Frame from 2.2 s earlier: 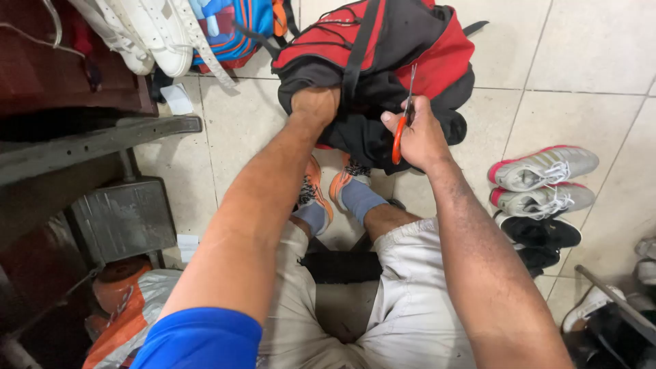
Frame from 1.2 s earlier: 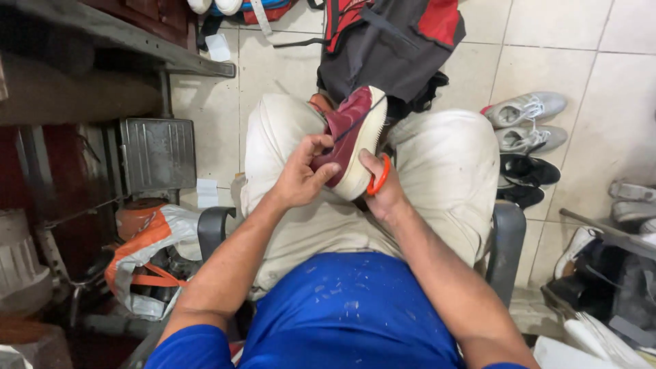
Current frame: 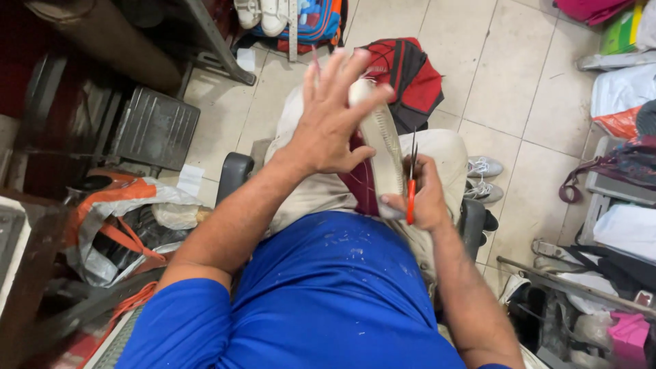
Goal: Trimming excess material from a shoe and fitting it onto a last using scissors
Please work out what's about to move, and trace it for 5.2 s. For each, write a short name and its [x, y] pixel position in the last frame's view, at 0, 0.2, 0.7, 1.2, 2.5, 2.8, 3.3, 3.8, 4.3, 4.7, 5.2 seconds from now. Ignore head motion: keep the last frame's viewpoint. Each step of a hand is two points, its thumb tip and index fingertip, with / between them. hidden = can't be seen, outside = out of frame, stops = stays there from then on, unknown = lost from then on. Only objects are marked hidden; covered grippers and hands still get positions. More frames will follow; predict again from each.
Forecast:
maroon sneaker with cream sole: [371, 154] [378, 175] [383, 176] [381, 171] [381, 163] [370, 162] [380, 169] [397, 169] [417, 178] [404, 181] [396, 173]
orange-handled scissors: [412, 181] [413, 167] [449, 153] [395, 189] [382, 173] [402, 173] [428, 191] [440, 208] [443, 206] [422, 207] [418, 196]
left hand: [366, 157]/[390, 92] [362, 169]/[374, 152] [374, 153]/[368, 153] [374, 137]/[372, 141] [383, 133]/[374, 139] [364, 106]/[358, 117] [326, 158]/[331, 121] [361, 160]/[353, 99] [396, 180]/[404, 154] [407, 165]/[407, 164] [403, 197]/[415, 139]
right hand: [384, 198]/[408, 160] [393, 202]/[402, 150] [430, 145]/[450, 133] [381, 195]/[403, 183] [368, 175]/[393, 176] [384, 166]/[404, 169] [407, 187]/[434, 172] [417, 207]/[447, 195] [409, 215]/[447, 188] [389, 204]/[419, 182] [390, 203]/[409, 179]

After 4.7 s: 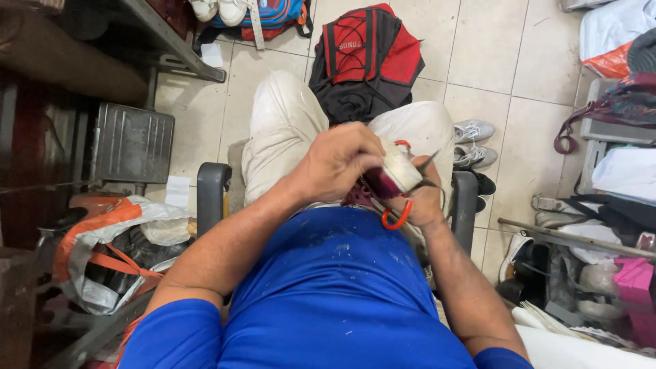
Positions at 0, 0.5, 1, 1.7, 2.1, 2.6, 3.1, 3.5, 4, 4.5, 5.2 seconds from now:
maroon sneaker with cream sole: [387, 172] [379, 164] [389, 144] [366, 140] [368, 139] [367, 134] [364, 137] [364, 137] [366, 134] [394, 144] [405, 145]
orange-handled scissors: [412, 193] [406, 182] [431, 157] [408, 146] [405, 143] [426, 133] [415, 137] [410, 133] [436, 114] [433, 143] [460, 159]
left hand: [384, 161]/[384, 160] [387, 192]/[392, 128] [394, 164]/[401, 119] [366, 111]/[367, 116] [371, 107]/[373, 113] [359, 88]/[362, 96] [363, 109]/[364, 112] [362, 110]/[365, 112] [358, 119]/[360, 88] [412, 115]/[413, 115] [428, 104]/[425, 114]
right hand: [378, 194]/[405, 167] [378, 194]/[395, 166] [398, 154]/[426, 136] [395, 161]/[415, 138] [395, 152]/[415, 137] [408, 147]/[444, 133] [410, 152]/[428, 129] [431, 139]/[429, 130] [412, 132]/[432, 110] [407, 148]/[434, 128] [447, 172]/[466, 152]

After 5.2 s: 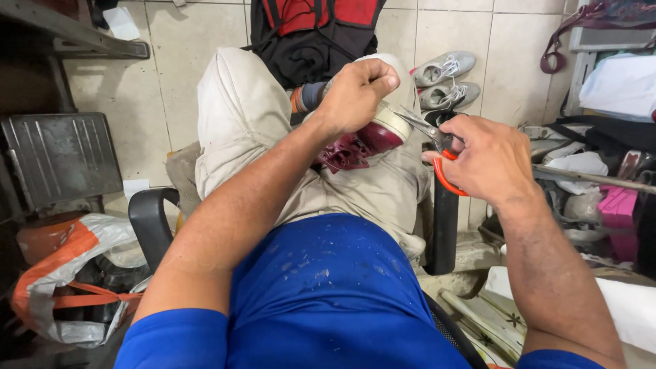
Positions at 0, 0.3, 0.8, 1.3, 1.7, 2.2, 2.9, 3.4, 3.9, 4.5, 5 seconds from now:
maroon sneaker with cream sole: [371, 135] [369, 139] [368, 139] [364, 136] [366, 138] [368, 137] [367, 139] [368, 140] [362, 136] [367, 114] [365, 116]
orange-handled scissors: [439, 139] [434, 138] [434, 134] [454, 135] [439, 137] [427, 131] [425, 131] [478, 132] [434, 135] [455, 107] [438, 114]
left hand: [393, 79]/[391, 92] [406, 107]/[406, 110] [404, 101]/[402, 108] [380, 93]/[384, 94] [389, 100]/[393, 107] [384, 92]/[385, 97] [394, 103]/[395, 108] [386, 111]/[390, 94] [361, 92]/[358, 74] [381, 137]/[363, 77] [380, 141]/[369, 80]
right hand: [425, 158]/[445, 131] [427, 156]/[443, 132] [432, 147]/[449, 130] [441, 158]/[469, 130] [433, 157]/[451, 136] [461, 144]/[450, 128] [452, 132]/[441, 123] [457, 145]/[477, 132] [403, 132]/[428, 115] [425, 101]/[447, 85] [425, 127]/[435, 113]

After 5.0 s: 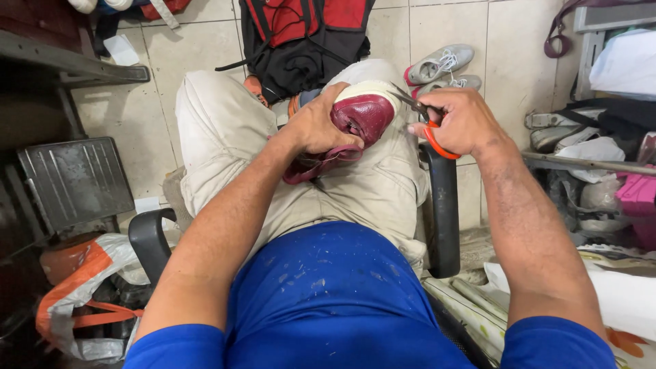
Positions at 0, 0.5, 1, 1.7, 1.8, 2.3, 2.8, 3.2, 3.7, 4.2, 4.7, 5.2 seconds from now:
maroon sneaker with cream sole: [351, 123] [350, 128] [349, 127] [349, 128] [348, 128] [355, 126] [332, 137] [330, 138] [331, 142] [322, 149] [317, 157] [401, 201]
orange-handled scissors: [425, 115] [424, 119] [427, 120] [427, 116] [426, 116] [438, 115] [420, 139] [415, 136] [414, 129] [426, 131] [409, 166] [474, 211]
left hand: [366, 148]/[352, 86] [363, 152]/[356, 89] [364, 152]/[352, 89] [359, 151]/[352, 90] [359, 153]/[353, 90] [364, 151]/[354, 94] [344, 161]/[338, 105] [343, 161]/[338, 106] [334, 169]/[316, 96] [286, 181]/[252, 113] [298, 186]/[254, 145] [413, 281]/[411, 266]
right hand: [413, 129]/[422, 114] [409, 128]/[416, 113] [408, 137]/[419, 118] [410, 129]/[427, 116] [410, 127]/[427, 116] [420, 135]/[433, 108] [411, 151]/[416, 133] [410, 141]/[419, 132] [407, 139]/[411, 122] [405, 136]/[409, 121] [378, 167]/[398, 146] [428, 212]/[462, 172]

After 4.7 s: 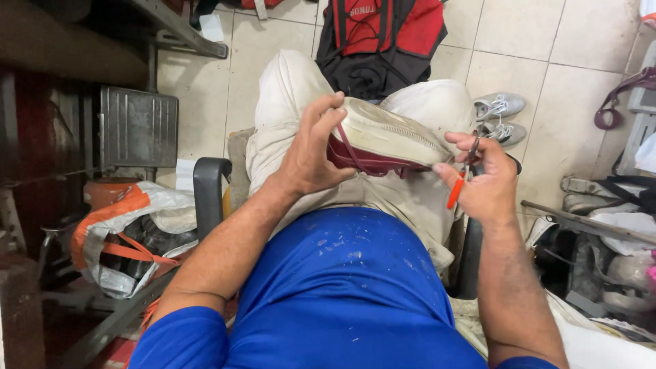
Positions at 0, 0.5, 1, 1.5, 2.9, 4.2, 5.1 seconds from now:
maroon sneaker with cream sole: [385, 139] [465, 182] [441, 186] [363, 173] [371, 178] [378, 180] [372, 148]
orange-handled scissors: [464, 169] [529, 208] [506, 238] [434, 182] [458, 203] [448, 176] [431, 186]
left hand: [360, 162]/[345, 108] [465, 250]/[464, 239] [436, 182]/[407, 113] [331, 194]/[311, 150] [399, 163]/[395, 160] [365, 153]/[390, 128] [364, 98]/[348, 80]
right hand: [434, 165]/[458, 148] [486, 199]/[523, 173] [463, 248]/[495, 219] [417, 195]/[416, 168] [458, 219]/[460, 193] [426, 185]/[436, 164] [421, 191]/[413, 187]

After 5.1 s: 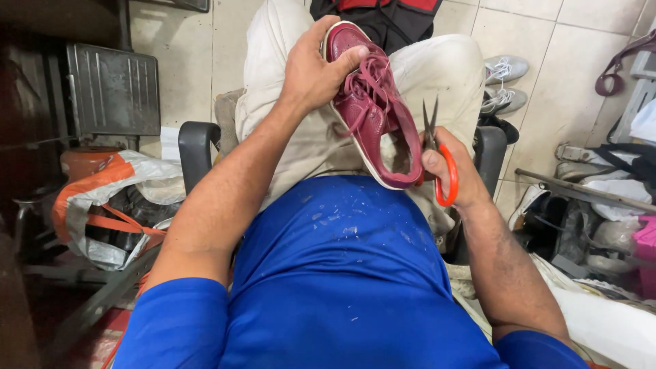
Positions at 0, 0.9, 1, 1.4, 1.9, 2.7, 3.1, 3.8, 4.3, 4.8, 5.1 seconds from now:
maroon sneaker with cream sole: [373, 107] [373, 110] [370, 110] [354, 98] [354, 107] [371, 109] [367, 114] [373, 112] [371, 115] [375, 108] [373, 108]
orange-handled scissors: [436, 148] [417, 146] [414, 147] [406, 152] [405, 147] [414, 136] [446, 130] [419, 101] [416, 107] [421, 115] [444, 106]
left hand: [366, 48]/[348, 27] [335, 80]/[344, 58] [326, 80]/[339, 64] [313, 107]/[324, 92] [299, 83]/[300, 87] [360, 74]/[354, 84] [368, 68]/[360, 79] [381, 96]/[380, 98] [374, 98]/[369, 109] [378, 97]/[373, 98] [357, 95]/[358, 92]
right hand: [426, 153]/[416, 150] [397, 149]/[411, 152] [393, 149]/[412, 154] [378, 163]/[413, 132] [377, 149]/[410, 124] [398, 124]/[410, 143] [420, 131]/[434, 110] [399, 118]/[408, 101] [397, 124]/[404, 108] [401, 128]/[412, 116] [415, 105]/[428, 101]

